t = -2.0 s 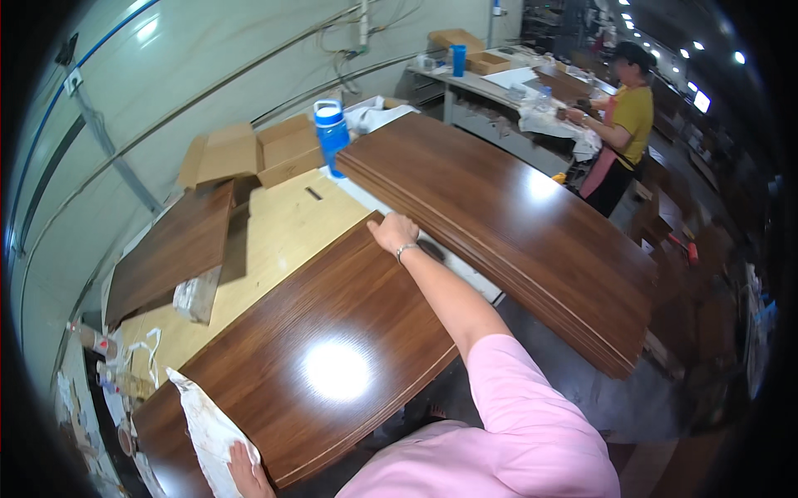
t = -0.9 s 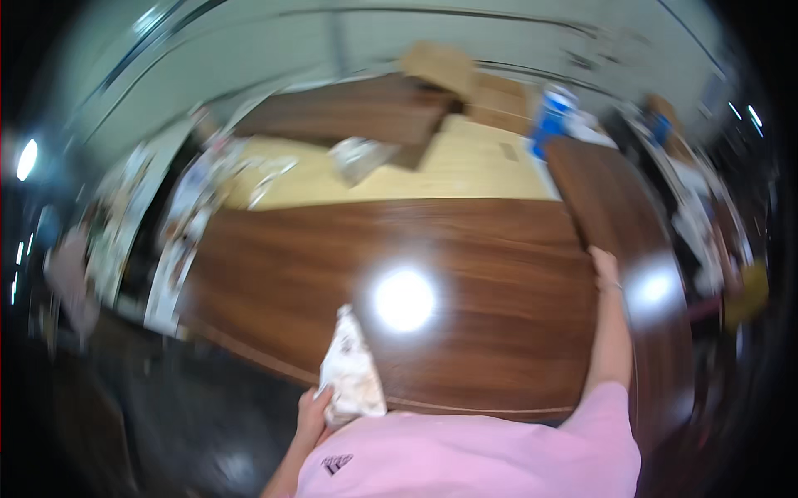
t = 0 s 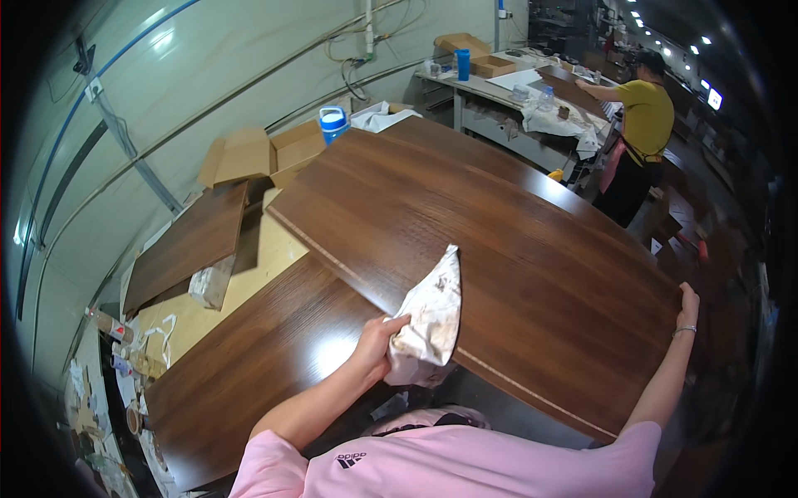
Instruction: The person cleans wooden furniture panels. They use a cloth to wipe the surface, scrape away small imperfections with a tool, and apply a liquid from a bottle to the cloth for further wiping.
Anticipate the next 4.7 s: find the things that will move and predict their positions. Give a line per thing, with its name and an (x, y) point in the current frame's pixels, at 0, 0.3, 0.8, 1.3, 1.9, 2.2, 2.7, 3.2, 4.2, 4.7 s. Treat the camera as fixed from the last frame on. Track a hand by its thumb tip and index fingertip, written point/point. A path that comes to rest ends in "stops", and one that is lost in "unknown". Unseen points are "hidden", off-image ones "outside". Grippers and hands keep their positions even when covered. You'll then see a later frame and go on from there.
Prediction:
dark brown wooden panel: (480, 268) (506, 248) (499, 251) (510, 246) (521, 232) (534, 221) (532, 211) (524, 217) stops
stained white cloth: (428, 321) (458, 284) (456, 273) (360, 298) (292, 308) (287, 303) (281, 307) (287, 318) stops
left hand: (408, 318)/(416, 320) (442, 258)/(454, 261) (441, 245)/(444, 251) (309, 243)/(314, 242) (300, 308)/(294, 282) (285, 324)/(275, 300) (275, 338)/(273, 316) (266, 331)/(254, 316) stops
right hand: (681, 284)/(677, 287) (683, 291)/(679, 294) (661, 264)/(664, 271) (650, 260)/(652, 273) (652, 287)/(638, 301) (649, 314)/(633, 322) (646, 338)/(632, 342) (620, 363)/(625, 361) (619, 371)/(616, 375) (608, 370)/(609, 375)

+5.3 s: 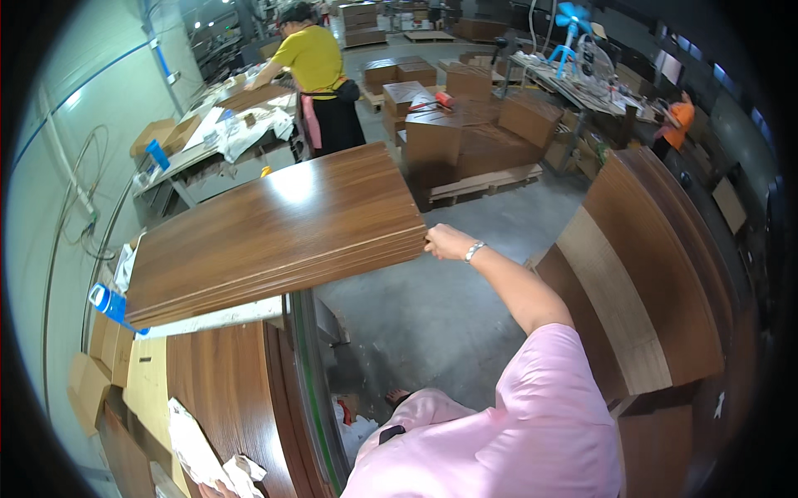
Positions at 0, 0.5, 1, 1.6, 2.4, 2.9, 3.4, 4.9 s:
stained white cloth: (212, 461) (209, 455) (216, 459) (218, 459) outside (185, 439) (197, 338) hidden
left hand: (215, 477)/(200, 480) (216, 478)/(202, 482) (225, 486)/(206, 485) (241, 480)/(223, 486) outside outside outside unknown
right hand: (430, 248)/(437, 248) (421, 278)/(424, 277) (320, 341)/(318, 339) (243, 462)/(205, 462) outside (176, 405)/(157, 398) (204, 370)/(188, 352) unknown

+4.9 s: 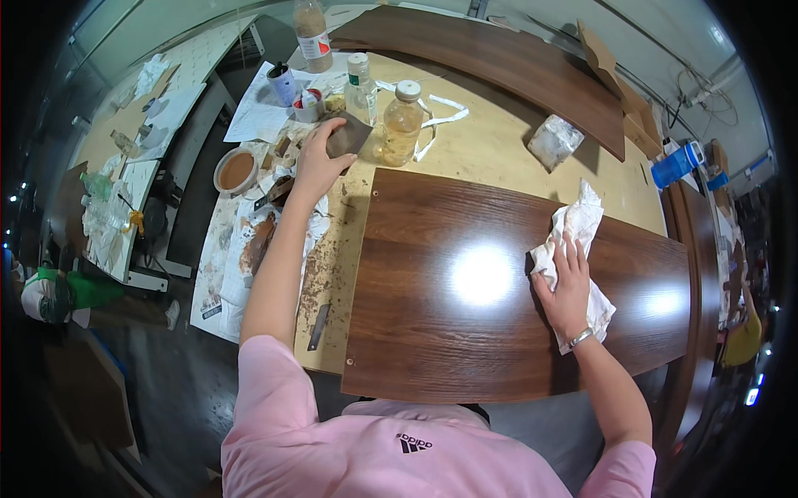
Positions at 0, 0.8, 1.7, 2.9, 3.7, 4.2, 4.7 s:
stained white cloth: hidden (572, 263) (507, 320) (479, 353) (472, 341) (549, 245) (558, 256)
gray-brown sanding block: (348, 136) (334, 233) (443, 336) (490, 167) (605, 201) (605, 200) (657, 227)
left hand: (350, 160)/(345, 127) (330, 277)/(338, 223) (411, 361)/(428, 330) (449, 371)/(455, 358) (428, 349)/(437, 337) (530, 281)/(540, 250) (540, 286)/(545, 257)

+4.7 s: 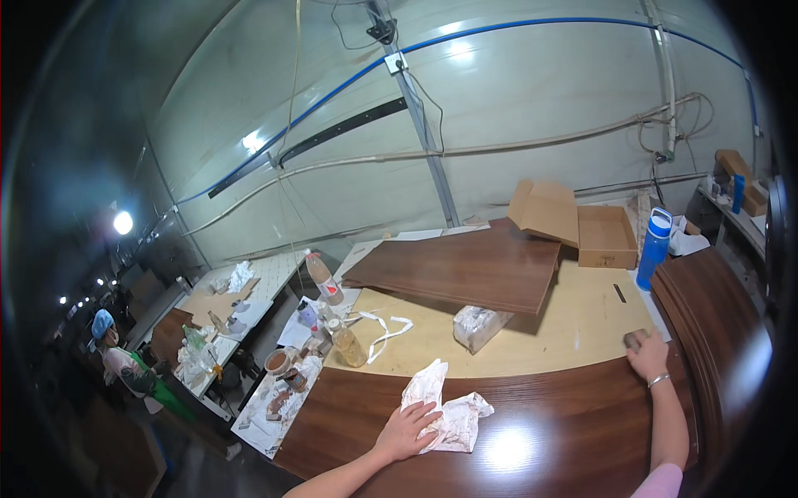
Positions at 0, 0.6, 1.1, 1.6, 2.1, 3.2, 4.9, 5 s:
stained white cloth: (443, 411) (437, 399) (583, 390) hidden hidden (547, 376) (553, 394) (552, 394)
gray-brown sanding block: (637, 340) (679, 376) outside outside (582, 464) (525, 471) (451, 497) (444, 497)
left hand: (436, 435)/(440, 414) (424, 417)/(427, 402) (537, 387)/(544, 372) (551, 386)/(561, 373) (554, 386)/(565, 372) (534, 382)/(546, 366) (535, 403)/(543, 386) (534, 403)/(542, 386)
right hand: (634, 353)/(641, 336) (675, 391)/(689, 376) unknown

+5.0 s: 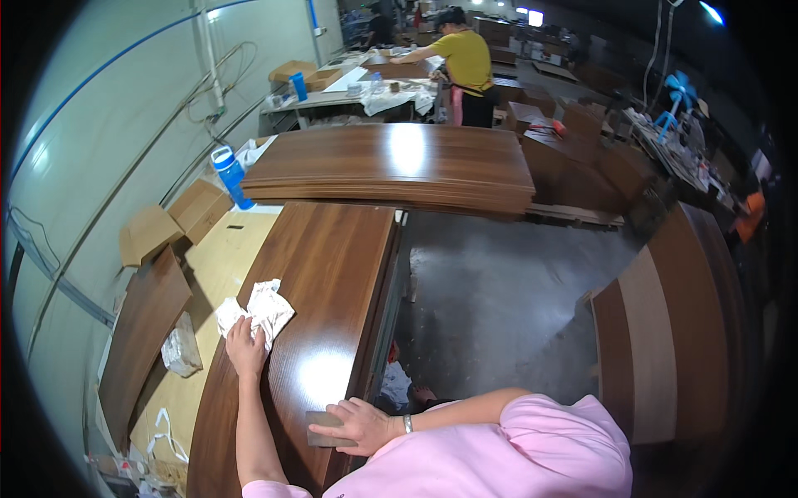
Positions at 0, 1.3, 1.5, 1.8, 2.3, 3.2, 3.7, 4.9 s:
stained white cloth: (257, 314) (248, 338) (252, 330) (261, 329) (257, 331) (258, 351) (253, 355) (255, 360)
gray-brown sanding block: (328, 428) outside (341, 415) outside outside outside stops
left hand: (260, 332)/(249, 321) outside (363, 415)/(329, 413) outside outside outside outside outside
right hand: (339, 448)/(309, 428) (276, 357)/(254, 335) (250, 348)/(224, 329) (260, 366)/(238, 351) (258, 364)/(238, 350) (264, 374)/(244, 359) stops

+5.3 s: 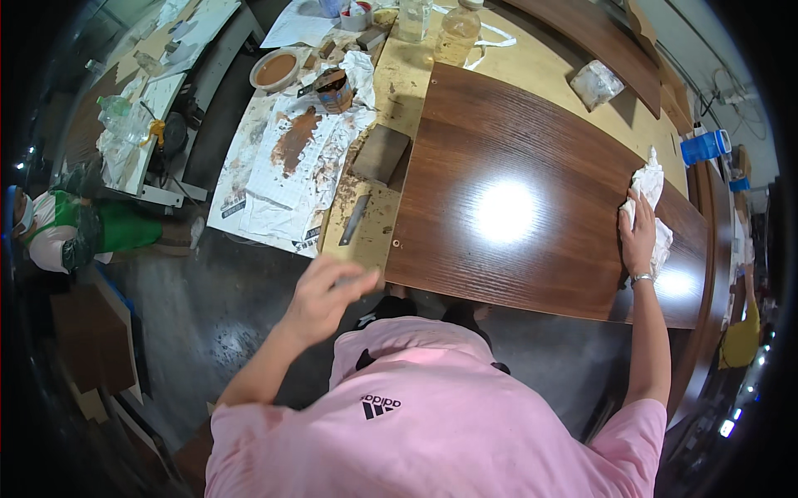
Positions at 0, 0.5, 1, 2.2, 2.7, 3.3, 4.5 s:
stained white cloth: (646, 215) (406, 237) (456, 170) (493, 230) (451, 246) (465, 241) (582, 203)
small brown scraper block: (374, 279) (269, 244) (283, 225) (557, 200) (450, 60) (551, 94) (683, 197)
left hand: (350, 289)/(374, 280) (264, 266)/(260, 244) (280, 246)/(272, 219) (512, 214)/(507, 195) (485, 284)/(506, 236) (485, 285)/(509, 238) (579, 223)/(597, 196)
right hand: (625, 213)/(632, 192) (361, 311)/(342, 299) (428, 221)/(414, 196) (552, 204)/(545, 177) (449, 67)/(456, 65) (546, 99)/(550, 105) (675, 196)/(676, 198)

